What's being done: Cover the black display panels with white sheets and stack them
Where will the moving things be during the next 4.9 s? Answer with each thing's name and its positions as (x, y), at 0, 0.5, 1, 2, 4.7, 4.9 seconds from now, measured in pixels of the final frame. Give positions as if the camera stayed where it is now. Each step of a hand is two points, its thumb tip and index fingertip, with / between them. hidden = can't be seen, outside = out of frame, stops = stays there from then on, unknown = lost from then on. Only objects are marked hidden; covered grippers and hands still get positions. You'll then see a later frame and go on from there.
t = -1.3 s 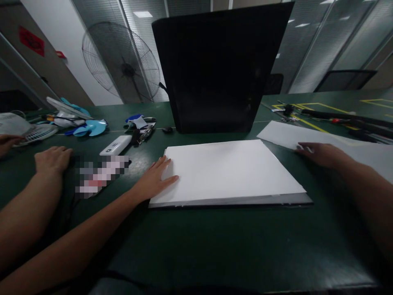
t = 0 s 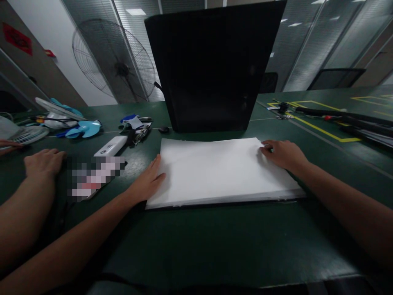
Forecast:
black display panel: (218, 175) (218, 175) (218, 175) (212, 178) (318, 132) (314, 127)
frosted white sheet: (218, 169) (215, 171) (213, 171) (212, 172) (305, 129) hidden
left hand: (165, 174)/(160, 155) (163, 173)/(166, 160) (166, 174)/(167, 163) (155, 166)/(164, 161) (167, 174)/(167, 156) (167, 174)/(167, 156)
right hand: (263, 149)/(264, 144) (253, 148)/(250, 137) (256, 148)/(253, 139) (244, 214)/(229, 211) (380, 141)/(374, 134) (364, 139)/(358, 131)

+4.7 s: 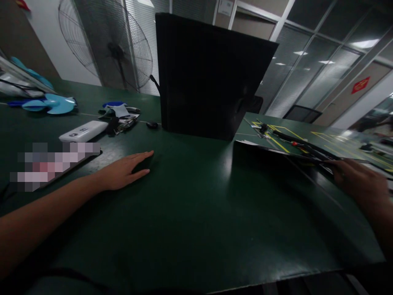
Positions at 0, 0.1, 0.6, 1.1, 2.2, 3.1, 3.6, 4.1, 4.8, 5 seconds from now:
black display panel: (289, 153) (286, 149) (293, 141) (253, 160) (190, 179) stops
opaque white sheet: hidden hidden hidden (264, 144) (283, 157) (246, 183) (195, 191) (193, 179) stops
translucent film sheet: hidden hidden hidden hidden hidden (274, 158) (274, 158) (285, 167) (274, 173) (233, 178)
frosted white sheet: (279, 148) hidden hidden hidden hidden (276, 157) stops
left hand: (149, 170)/(152, 152) (149, 170)/(152, 152) (149, 170)/(152, 152) (143, 155)/(149, 153) (144, 173)/(148, 164) (150, 167)/(147, 156) (149, 175)/(147, 159) (142, 171)/(141, 157) (146, 167)/(141, 157) (146, 161)/(144, 154)
right hand: (329, 168)/(325, 161) (319, 165)/(316, 157) (341, 139)/(333, 125) (321, 173)/(303, 160) (254, 162)/(250, 155) (184, 205)/(185, 198) (174, 183)/(165, 172) (256, 162)/(258, 157) (237, 167)/(240, 167) (206, 193)/(202, 184)

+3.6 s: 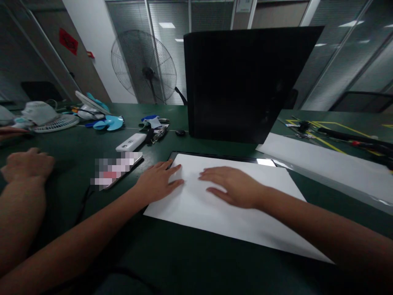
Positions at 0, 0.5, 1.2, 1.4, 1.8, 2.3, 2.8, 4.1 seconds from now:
opaque white sheet: (230, 199) (226, 187) (227, 186) (227, 186) (227, 186) (227, 186) hidden hidden
translucent film sheet: (332, 168) (345, 174) (331, 184) (273, 187) (233, 185) (226, 185) hidden hidden
frosted white sheet: (329, 161) (329, 161) (329, 161) (329, 161) (329, 161) (338, 169) (315, 190) (229, 187)
glossy clear film sheet: outside outside outside outside outside outside outside (385, 192)
left hand: (184, 180)/(181, 165) (177, 176)/(175, 163) (180, 173)/(175, 163) (181, 167)/(177, 161) (184, 177)/(180, 162) (174, 173)/(178, 163) (178, 171)/(177, 164) (182, 177)/(176, 163)
right hand: (209, 190)/(199, 179) (299, 168)/(301, 161) (276, 175)/(279, 174) (243, 202)/(236, 192) (256, 189)/(243, 175) (297, 166)/(297, 156) (266, 181)/(266, 178) (315, 154)/(321, 151)

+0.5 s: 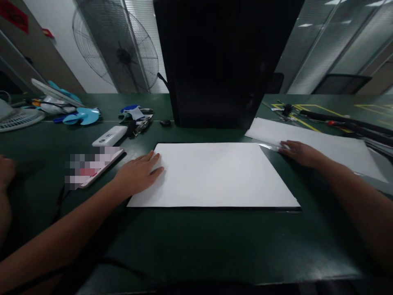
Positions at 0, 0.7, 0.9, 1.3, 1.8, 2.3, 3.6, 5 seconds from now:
translucent film sheet: (319, 152) (306, 162) (255, 170) (218, 172) (212, 172) hidden hidden hidden
frosted white sheet: (310, 143) (310, 143) (310, 143) (310, 143) (313, 148) (291, 169) (212, 173) (209, 174)
glossy clear film sheet: (359, 167) (359, 167) (359, 167) (359, 167) (359, 167) (359, 167) (350, 165) (219, 174)
left hand: (161, 168)/(158, 155) (164, 165)/(159, 155) (163, 158)/(161, 152) (169, 168)/(164, 154) (158, 165)/(162, 155) (161, 163)/(161, 155) (166, 169)/(160, 155) (168, 170)/(162, 153)
right hand: (281, 150)/(282, 144) (258, 158)/(261, 157) (226, 187)/(221, 178) (239, 173)/(227, 161) (279, 148)/(279, 139) (249, 165)/(250, 162) (294, 136)/(300, 132) (225, 209)/(212, 180)

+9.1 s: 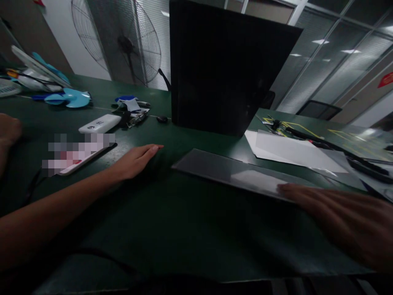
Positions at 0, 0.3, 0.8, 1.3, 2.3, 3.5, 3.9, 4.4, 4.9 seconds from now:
black display panel: (239, 175) (204, 172) (203, 178) stops
glossy clear film sheet: (325, 161) (325, 161) (308, 160) (306, 161) (280, 147) (246, 179) (227, 181) (216, 175) (209, 177)
left hand: (157, 146)/(162, 147) (159, 156)/(160, 145) (161, 164)/(161, 150) (163, 167)/(159, 155) (152, 162)/(154, 158) (160, 162)/(155, 155) (166, 172)/(158, 155) (156, 168)/(152, 155) (153, 167)/(149, 155)
right hand: (299, 226)/(278, 205) (211, 243)/(192, 205) (263, 156)/(271, 148) (269, 157)/(270, 158) (274, 149)/(277, 144) (209, 191)/(204, 194) (178, 217)/(170, 209) (168, 214)/(163, 206) (146, 207)/(150, 206)

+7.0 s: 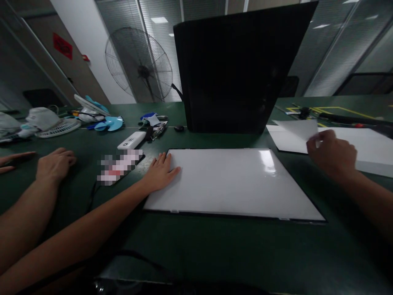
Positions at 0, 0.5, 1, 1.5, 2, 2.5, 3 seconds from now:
opaque white sheet: (329, 142) (329, 142) (329, 142) (330, 143) (379, 163) (270, 174) (227, 181)
frosted white sheet: (341, 146) (276, 170) (237, 180) (233, 178) (231, 180) (231, 180) hidden
left hand: (179, 168)/(170, 155) (184, 164)/(176, 157) (187, 171)/(177, 157) (188, 170)/(179, 157) (186, 170)/(180, 157) (185, 168)/(181, 157) (184, 171)/(175, 156)
right hand: (309, 138)/(320, 139) (236, 189)/(230, 183) (184, 226)/(182, 200) (287, 152)/(293, 145) (313, 142)/(318, 147) (225, 198)/(229, 199) (223, 182)/(219, 169)

